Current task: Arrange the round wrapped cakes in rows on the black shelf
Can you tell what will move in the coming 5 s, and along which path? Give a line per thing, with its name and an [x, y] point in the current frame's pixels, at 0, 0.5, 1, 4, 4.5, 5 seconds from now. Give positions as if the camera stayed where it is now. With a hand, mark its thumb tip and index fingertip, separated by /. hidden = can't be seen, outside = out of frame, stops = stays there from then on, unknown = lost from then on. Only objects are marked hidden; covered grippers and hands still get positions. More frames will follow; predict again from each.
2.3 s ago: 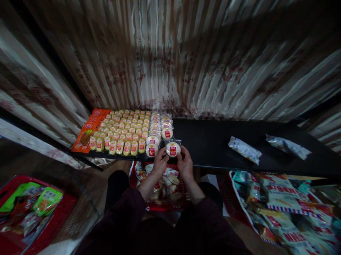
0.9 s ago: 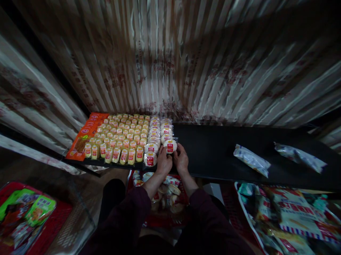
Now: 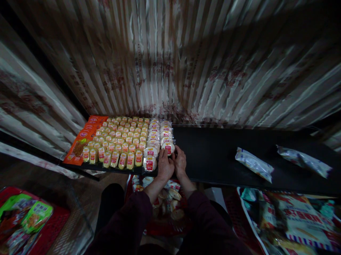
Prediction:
left hand: [170, 160]/[168, 149] [170, 159]/[168, 149] [171, 159]/[171, 151] [160, 194]/[159, 195] [159, 193]/[156, 190] [157, 199]/[154, 196]

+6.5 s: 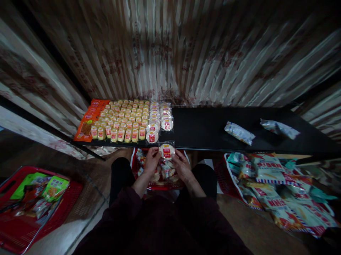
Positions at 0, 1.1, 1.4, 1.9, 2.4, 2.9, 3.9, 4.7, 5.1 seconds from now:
round wrapped cake with red label: [167, 152] [171, 145] [170, 145] [163, 145] [164, 147] [165, 147] [171, 145] [171, 143] [171, 137]
left hand: [162, 152]/[159, 150] [168, 151]/[168, 146] [168, 148]/[170, 145] [163, 148]/[165, 147] [163, 148]/[163, 145] [164, 149]/[164, 146] [168, 151]/[167, 144] [166, 150]/[167, 140] [167, 144]/[168, 136]
right hand: [173, 155]/[172, 148] [175, 150]/[176, 143] [169, 151]/[171, 142] [166, 154]/[166, 145] [171, 152]/[171, 144] [172, 152]/[169, 147] [175, 149]/[175, 144] [177, 144]/[177, 142] [176, 140]/[177, 137]

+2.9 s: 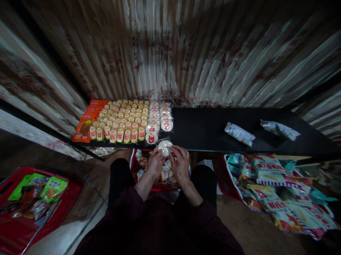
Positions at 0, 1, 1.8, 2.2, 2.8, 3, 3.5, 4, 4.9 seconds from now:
round wrapped cake with red label: [165, 148] [170, 146] [171, 144] [170, 138] [170, 134] [169, 132] [168, 130] stops
left hand: [164, 151]/[163, 147] [167, 153]/[166, 145] [166, 151]/[167, 141] [166, 145]/[167, 137] [168, 143]/[168, 133] stops
right hand: [171, 154]/[168, 148] [175, 150]/[174, 145] [176, 145]/[177, 143] [176, 141]/[176, 138] [176, 135]/[175, 133] [175, 134]/[174, 131] [174, 133]/[173, 131] stops

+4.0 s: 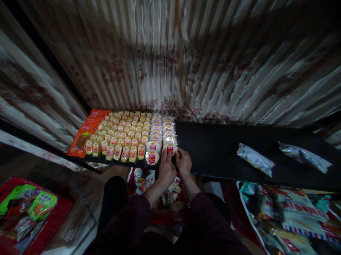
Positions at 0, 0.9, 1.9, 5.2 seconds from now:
left hand: [172, 165]/[172, 151] [170, 165]/[172, 152] [170, 169]/[173, 157] [154, 195]/[155, 185]
right hand: [177, 152]/[176, 149] [176, 151]/[176, 146] [176, 157]/[177, 151] [167, 194]/[167, 190]

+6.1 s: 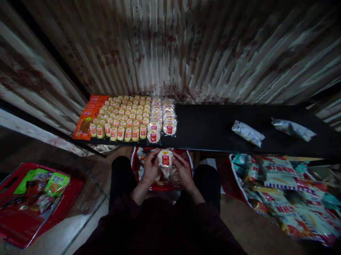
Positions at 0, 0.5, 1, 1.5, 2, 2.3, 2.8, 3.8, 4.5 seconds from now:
round wrapped cake with red label: [165, 159] [165, 152] [167, 151] [168, 151] [169, 151] [168, 152] [165, 149] [164, 152] [169, 150]
left hand: [158, 159]/[160, 152] [157, 153]/[158, 147] [161, 153]/[160, 145] [161, 157]/[162, 144] [162, 158]/[166, 147] [162, 157]/[165, 149] [164, 152]/[166, 149] [162, 154]/[162, 150] [167, 157]/[167, 149]
right hand: [172, 158]/[171, 153] [171, 157]/[171, 147] [172, 157]/[174, 144] [173, 157]/[175, 144] [174, 157]/[176, 144] [174, 156]/[174, 145] [173, 157]/[168, 149] [173, 155]/[173, 150] [175, 156]/[171, 149]

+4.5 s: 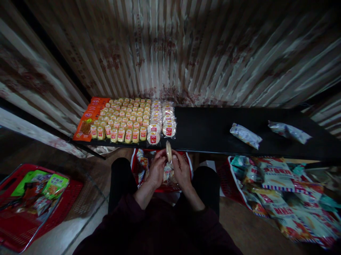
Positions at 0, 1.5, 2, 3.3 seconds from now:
round wrapped cake with red label: [168, 152] [172, 143] [170, 137] [168, 135]
left hand: [166, 158]/[167, 151] [168, 153]/[168, 142] [169, 148]/[169, 137] [168, 151]/[172, 140]
right hand: [174, 157]/[170, 151] [178, 143]/[178, 140] [177, 138]/[176, 135] [174, 137]/[176, 133]

